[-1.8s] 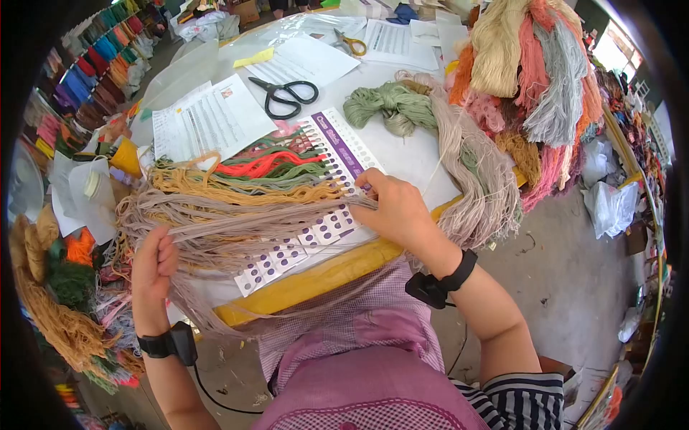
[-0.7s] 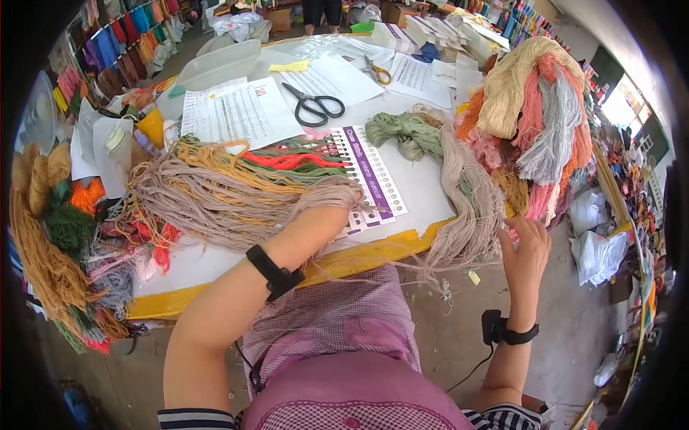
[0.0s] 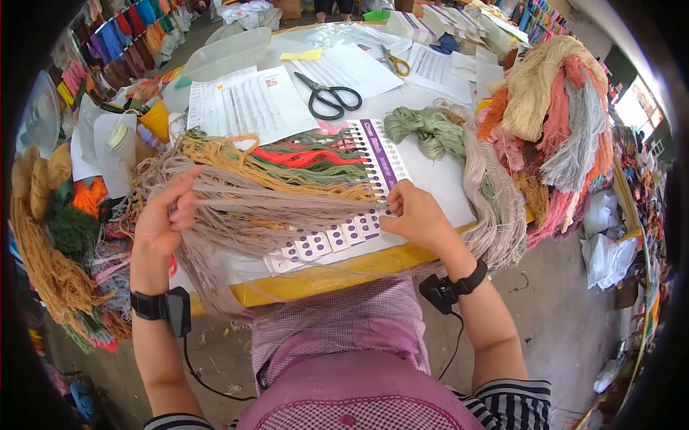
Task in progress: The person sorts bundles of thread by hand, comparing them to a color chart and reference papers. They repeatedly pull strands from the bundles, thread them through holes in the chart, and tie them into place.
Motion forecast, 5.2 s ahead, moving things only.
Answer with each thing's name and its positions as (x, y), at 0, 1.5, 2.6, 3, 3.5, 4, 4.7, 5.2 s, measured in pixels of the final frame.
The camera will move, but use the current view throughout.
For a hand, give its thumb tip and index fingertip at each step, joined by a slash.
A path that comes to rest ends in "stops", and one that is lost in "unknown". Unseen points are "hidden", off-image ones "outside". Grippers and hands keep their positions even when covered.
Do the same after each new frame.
taupe thread bundle: (199, 263) (154, 279) (36, 236) hidden hidden hidden (32, 241) (32, 241)
pale beige thread skein: (493, 188) (493, 188) (493, 188) (493, 188) (480, 179) (510, 174) (259, 272) (278, 251)
left hand: (187, 180)/(196, 168) (132, 296)/(111, 260) unknown
right hand: (385, 222)/(396, 203) (125, 265)/(138, 233) (229, 304)/(228, 303) (371, 167)/(369, 161) (465, 123)/(483, 121) (546, 95)/(547, 98) (290, 293)/(265, 255) (309, 232)/(298, 210)

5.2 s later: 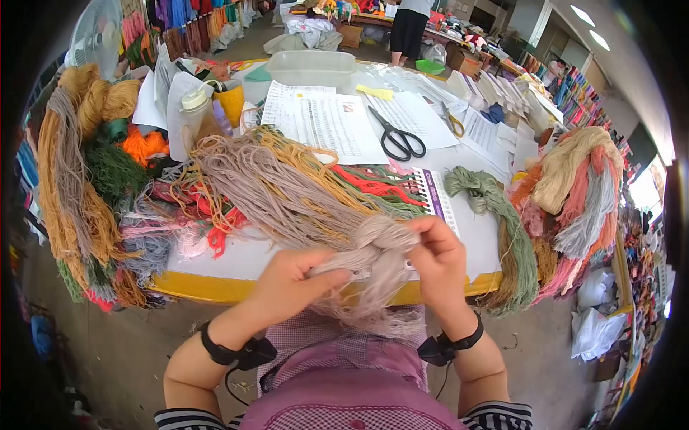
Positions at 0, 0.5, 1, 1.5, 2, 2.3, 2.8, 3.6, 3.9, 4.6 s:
pale beige thread skein: (371, 258) (314, 229) (255, 266) (197, 277) (295, 273) (277, 256) (319, 268) (322, 271) (309, 262) (303, 266)
left hand: (345, 273)/(348, 276) (221, 224)/(226, 231) (205, 203)/(229, 198) (167, 230)/(202, 214) (286, 225)/(318, 234) (307, 249)/(312, 229) (359, 258)/(365, 243) (331, 230)/(356, 241) (346, 264)/(351, 245) (340, 274)/(343, 261)
right hand: (406, 247)/(404, 228) (419, 221)/(407, 208) (333, 321)/(324, 307) (315, 294)/(309, 289) (318, 261)/(315, 263) (338, 264)/(326, 263) (387, 277)/(376, 282) (368, 266)/(356, 264) (361, 281)/(353, 277) (357, 277)/(349, 275)

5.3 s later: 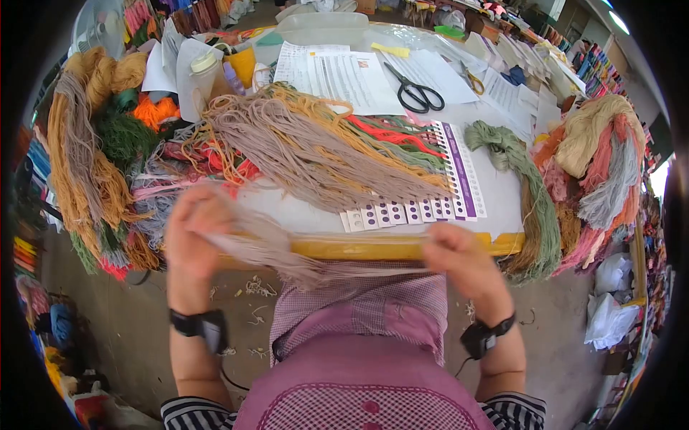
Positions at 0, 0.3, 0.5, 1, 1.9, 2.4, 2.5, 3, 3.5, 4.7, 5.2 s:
pale beige thread skein: (253, 242) (248, 274) (239, 272) (178, 280) (287, 241) (271, 226) (277, 227) (286, 214) (265, 213) (161, 200) (247, 213)
pale beige thread strand: (398, 253) (474, 234) (486, 222) (515, 268) (342, 227) (344, 208) (342, 211) (346, 213) (331, 212) (239, 163) hidden
left hand: (198, 186)/(192, 205) (121, 240)/(122, 249) (107, 252)/(110, 258) (101, 255)/(115, 236) (331, 250)/(339, 231) (313, 226)/(322, 224) (316, 219)/(328, 221) (330, 210)/(333, 210) (299, 209)/(301, 210) (151, 102)/(154, 111) (299, 214)/(303, 190)
right hand: (425, 247)/(424, 250) (535, 227)/(535, 230) (567, 210)/(566, 212) (589, 225)/(582, 225) (344, 227)/(346, 225) (353, 217)/(352, 216) (349, 214)/(350, 211) (341, 222)/(343, 209) (340, 222)/(349, 205) (334, 228)/(349, 194) (288, 238)/(288, 221)

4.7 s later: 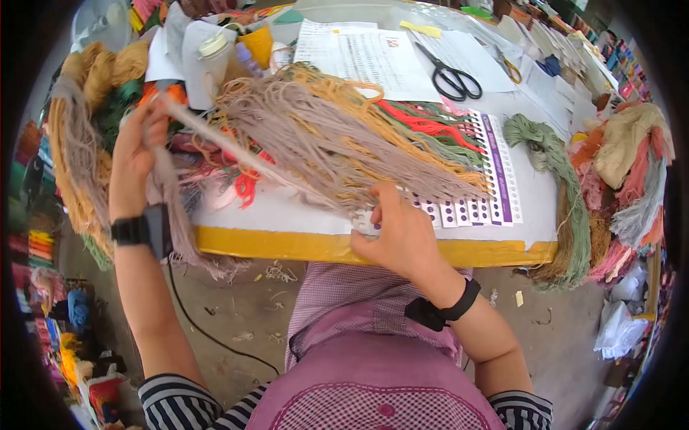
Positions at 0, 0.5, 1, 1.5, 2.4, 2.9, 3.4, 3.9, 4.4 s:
pale beige thread skein: (170, 199) (262, 228) (326, 249) (321, 244) (326, 242) (323, 247) (320, 239) (250, 258) (256, 292)
pale beige thread strand: hidden hidden hidden hidden hidden hidden hidden (416, 255) (532, 239)
left hand: (153, 94)/(156, 103) (323, 241)/(328, 196) (336, 234)/(367, 219) (352, 229)/(367, 216) (345, 228)/(370, 217) (328, 221)/(357, 210) (350, 246)/(367, 219) (174, 211)/(172, 225) (113, 276)/(117, 280)
right hand: (361, 233)/(380, 194) (310, 260)/(310, 235) (367, 250)/(356, 245) (385, 246)/(373, 243) (363, 244)/(354, 238) (372, 247)/(362, 242) (366, 240)/(358, 247) (459, 253)/(458, 258) (621, 223)/(621, 224)

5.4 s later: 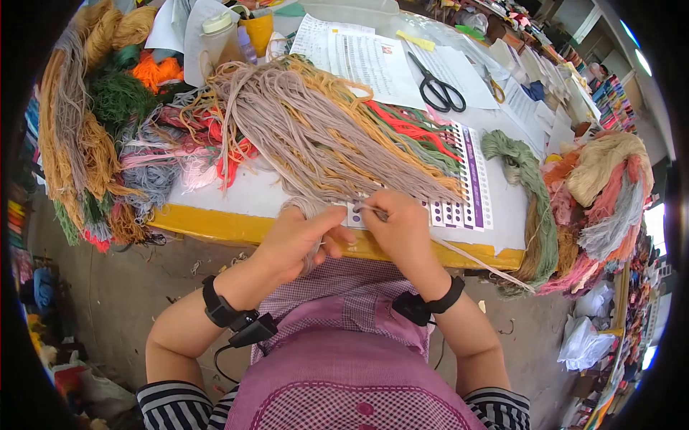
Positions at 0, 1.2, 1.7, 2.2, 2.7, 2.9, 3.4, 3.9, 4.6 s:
pale beige thread skein: (307, 215) (301, 177) (328, 193) (177, 194) (222, 147) (304, 222) (301, 217) (286, 215) (282, 212)
pale beige thread strand: (463, 256) (358, 195) (367, 210) (267, 162) hidden hidden hidden hidden hidden
left hand: (344, 211)/(346, 214) (344, 187)/(343, 194) (365, 218)/(364, 220) (182, 112)/(171, 133) (210, 101)/(240, 103) (305, 170)/(343, 175) (332, 214)/(348, 200) (327, 221)/(336, 208) (328, 221)/(338, 209)
right hand: (369, 207)/(371, 201) (358, 223)/(380, 186) (352, 223)/(380, 177) (358, 223)/(376, 188) (348, 232)/(361, 196) (340, 223)/(328, 217) (345, 231)/(335, 228) (349, 234)/(342, 232) (358, 225)/(351, 221)

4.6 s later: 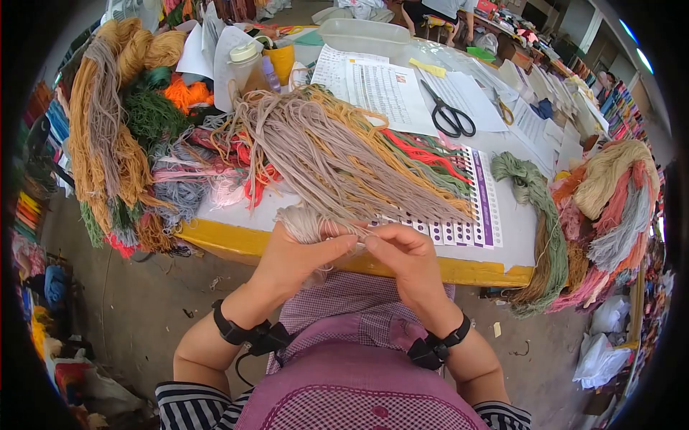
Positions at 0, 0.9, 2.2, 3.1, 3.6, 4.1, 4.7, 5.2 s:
pale beige thread skein: (307, 228) (245, 262) (349, 227) (333, 223) (331, 203) (330, 216) (242, 220) (196, 178)
pale beige thread strand: hidden (427, 254) (485, 270) (395, 225) (394, 227) (380, 225) (336, 213) hidden
left hand: (347, 236)/(356, 226) (156, 198)/(164, 197) (384, 229)/(384, 237) (353, 205)/(361, 207) (370, 211)/(371, 211) (352, 221)/(357, 218) (264, 181)/(254, 193) (230, 115)/(229, 116)
right hand: (373, 240)/(367, 237) (474, 254)/(476, 258) (400, 230)/(403, 225) (390, 240)/(402, 223) (387, 244)/(401, 223) (390, 244)/(402, 226) (392, 239)/(409, 214) (389, 245)/(406, 220)

